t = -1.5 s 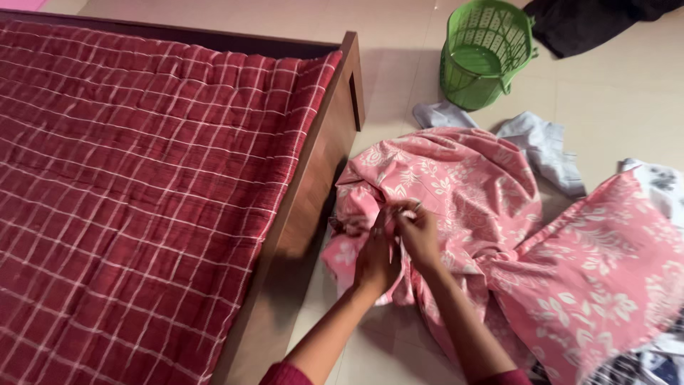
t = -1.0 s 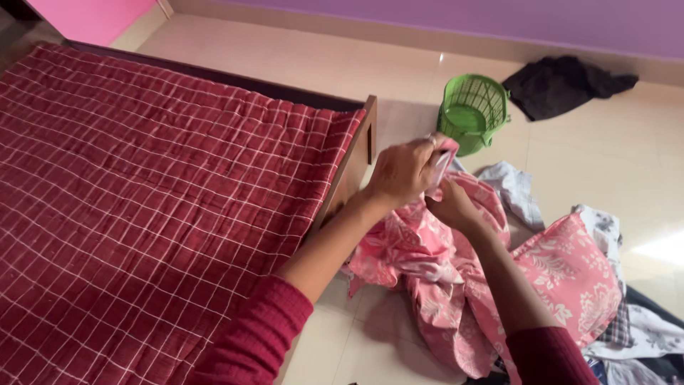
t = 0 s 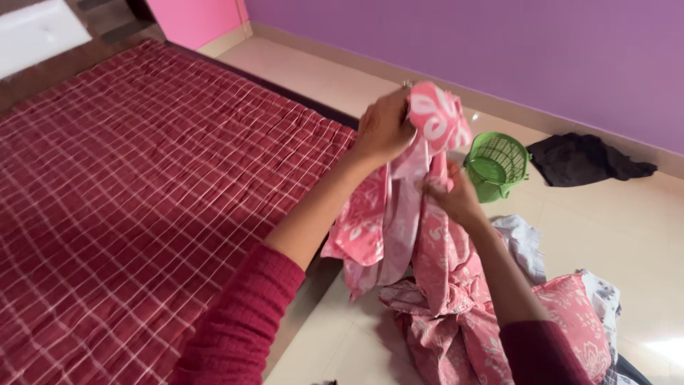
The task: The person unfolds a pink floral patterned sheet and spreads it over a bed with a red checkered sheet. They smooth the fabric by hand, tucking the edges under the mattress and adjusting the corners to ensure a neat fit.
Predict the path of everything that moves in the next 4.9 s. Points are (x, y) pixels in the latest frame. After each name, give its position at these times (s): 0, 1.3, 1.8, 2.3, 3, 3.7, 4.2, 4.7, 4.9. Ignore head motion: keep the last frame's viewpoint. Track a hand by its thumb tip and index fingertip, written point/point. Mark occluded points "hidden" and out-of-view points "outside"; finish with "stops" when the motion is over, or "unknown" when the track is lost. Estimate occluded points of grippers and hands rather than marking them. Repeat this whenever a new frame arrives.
pink floral bedsheet: (433, 251) (355, 205) (256, 149) (127, 156) (193, 226) (193, 228) (207, 228) (191, 237) (190, 231)
left hand: (409, 115)/(417, 99) (314, 78)/(288, 47) (84, 44)/(33, 19) outside (128, 120)/(106, 106) (97, 126)/(94, 119) (112, 212)/(108, 204) (89, 113)/(77, 99) (104, 108)/(74, 87)
right hand: (423, 186)/(436, 164) (377, 219)/(405, 201) outside outside (135, 134)/(140, 126) (147, 128)/(144, 67) (138, 82)/(125, 77) (123, 151)/(103, 104) (124, 118)/(114, 113)

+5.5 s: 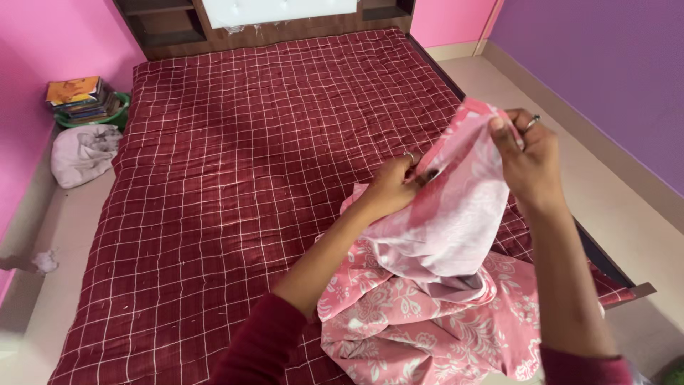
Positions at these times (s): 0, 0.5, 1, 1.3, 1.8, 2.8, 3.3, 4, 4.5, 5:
pink floral bedsheet: (427, 278) (449, 286) (464, 289) (468, 294) (469, 293) (472, 299) (479, 311) (481, 303) (485, 312) (489, 309)
left hand: (435, 175)/(420, 171) (455, 183)/(476, 167) (449, 202)/(451, 200) (449, 199)/(459, 194) (495, 208)/(493, 202) (458, 222)/(456, 220) (523, 203)/(527, 200) (483, 211)/(489, 207) (542, 207)/(538, 205) (478, 219)/(486, 208)
right hand: (495, 120)/(492, 134) (490, 171)/(491, 163) (544, 170)/(546, 175) (550, 179)/(562, 172) (522, 199)/(519, 199) (592, 197)/(582, 196) (512, 226)/(513, 219) (656, 207)/(657, 210) (568, 212)/(565, 222) (665, 231)/(659, 239)

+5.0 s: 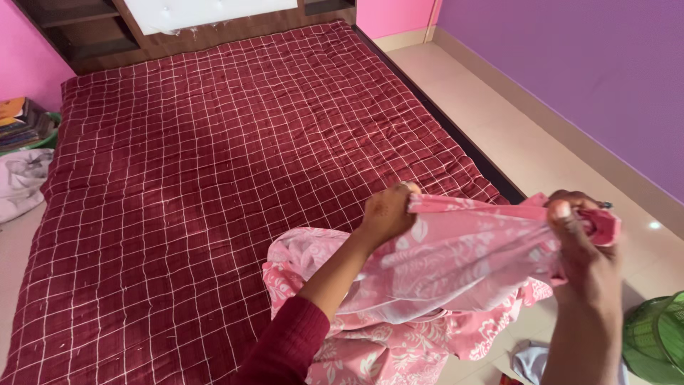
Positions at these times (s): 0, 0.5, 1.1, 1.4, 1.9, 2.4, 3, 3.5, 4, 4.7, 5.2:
pink floral bedsheet: (417, 299) (428, 269) (411, 309) (405, 307) (402, 312) (400, 312) (401, 310) (398, 311) (407, 295) (402, 292) (399, 307)
left hand: (410, 208)/(417, 196) (372, 115)/(371, 94) (450, 194)/(442, 180) (461, 217)/(466, 208) (445, 232)/(468, 221) (434, 229)/(452, 221) (431, 226)/(444, 225) (434, 231)/(437, 228) (387, 178)/(388, 179) (451, 173)/(453, 165) (472, 219)/(469, 200)
right hand: (557, 210)/(554, 218) (603, 195)/(600, 209) (446, 216)/(464, 192) (484, 219)/(478, 215) (468, 221)/(461, 221) (457, 229)/(460, 222) (455, 234)/(461, 237) (432, 279)/(428, 270) (515, 234)/(508, 233) (458, 194)/(459, 195) (451, 234)/(453, 243)

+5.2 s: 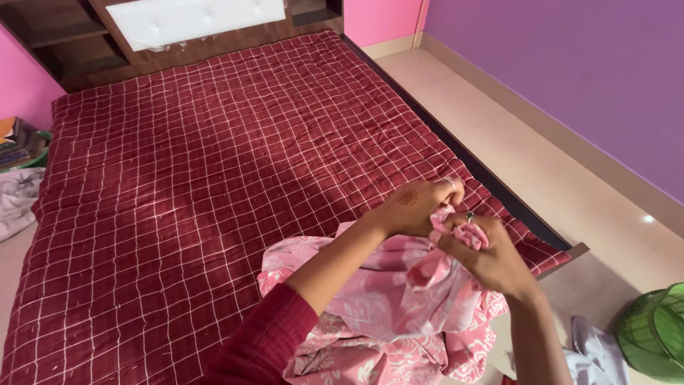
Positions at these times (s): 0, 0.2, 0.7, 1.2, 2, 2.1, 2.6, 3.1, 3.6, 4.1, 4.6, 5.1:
pink floral bedsheet: (390, 315) (388, 317) (387, 300) (357, 227) (360, 232) (359, 245) (370, 273) (403, 253) (390, 280) (389, 265) (383, 273) (373, 277)
left hand: (458, 225)/(454, 207) (451, 234)/(451, 218) (385, 179)/(389, 176) (218, 4)/outside (336, 122)/(342, 115) (381, 138)/(390, 135) (385, 211)/(368, 209) (335, 160)/(339, 169) (446, 144)/(447, 135) (312, 161)/(318, 170) (356, 139)/(363, 127) (408, 193)/(398, 159)
right hand: (437, 240)/(439, 249) (429, 255)/(437, 265) (455, 247)/(468, 262) (383, 66)/(390, 67) (430, 109)/(435, 83) (414, 148)/(403, 103) (476, 164)/(481, 158) (607, 151)/(617, 142) (436, 182)/(449, 178) (533, 150)/(535, 158) (457, 179)/(467, 150) (405, 140)/(399, 149)

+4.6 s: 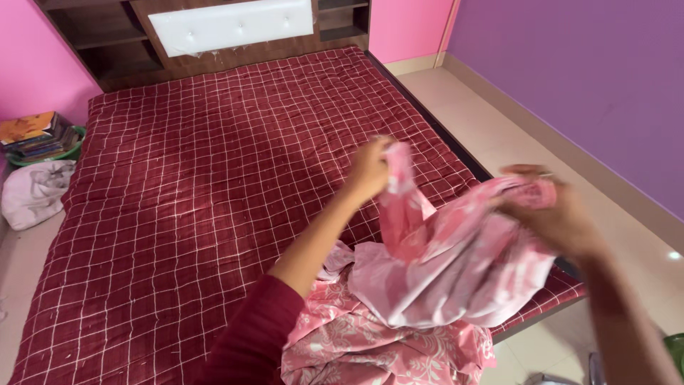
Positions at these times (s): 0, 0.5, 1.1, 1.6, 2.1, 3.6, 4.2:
pink floral bedsheet: (417, 294) (408, 298) (362, 270) (329, 223) (278, 262) (261, 277) (315, 241)
left hand: (391, 159)/(399, 147) (445, 215)/(434, 181) (328, 172)/(333, 163) (210, 200)/(202, 183) (221, 213)/(188, 174) (188, 181)/(194, 165) (210, 161)/(197, 113)
right hand: (498, 204)/(507, 175) (448, 163)/(439, 172) (432, 253)/(428, 241) (346, 83)/(349, 59) (246, 166)/(240, 157) (281, 260)/(273, 251) (379, 94)/(377, 93)

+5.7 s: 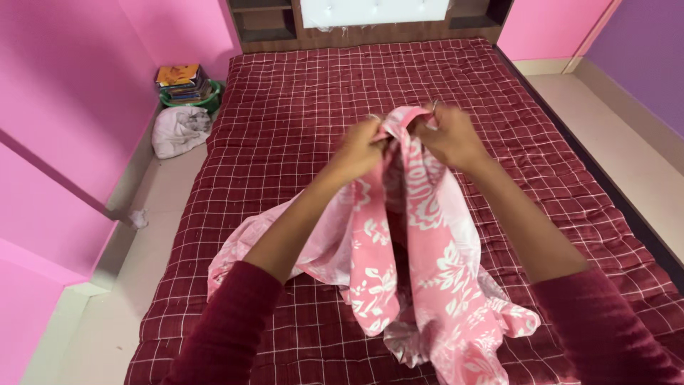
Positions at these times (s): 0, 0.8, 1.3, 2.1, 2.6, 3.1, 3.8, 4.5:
pink floral bedsheet: (401, 246) (407, 226) (404, 240) (401, 256) (368, 225) (369, 212) (364, 197) (354, 189)
left hand: (387, 139)/(380, 132) (336, 116)/(338, 94) (407, 154)/(418, 139) (390, 198)/(393, 196) (378, 142)/(374, 119) (368, 253)/(355, 226) (305, 161)/(283, 152) (372, 269)/(387, 240)
right hand: (410, 123)/(415, 129) (575, 169)/(563, 154) (416, 196)/(424, 155) (462, 157)/(464, 147) (401, 120)/(408, 96) (426, 244)/(430, 225) (507, 159)/(507, 157) (413, 279)/(414, 268)

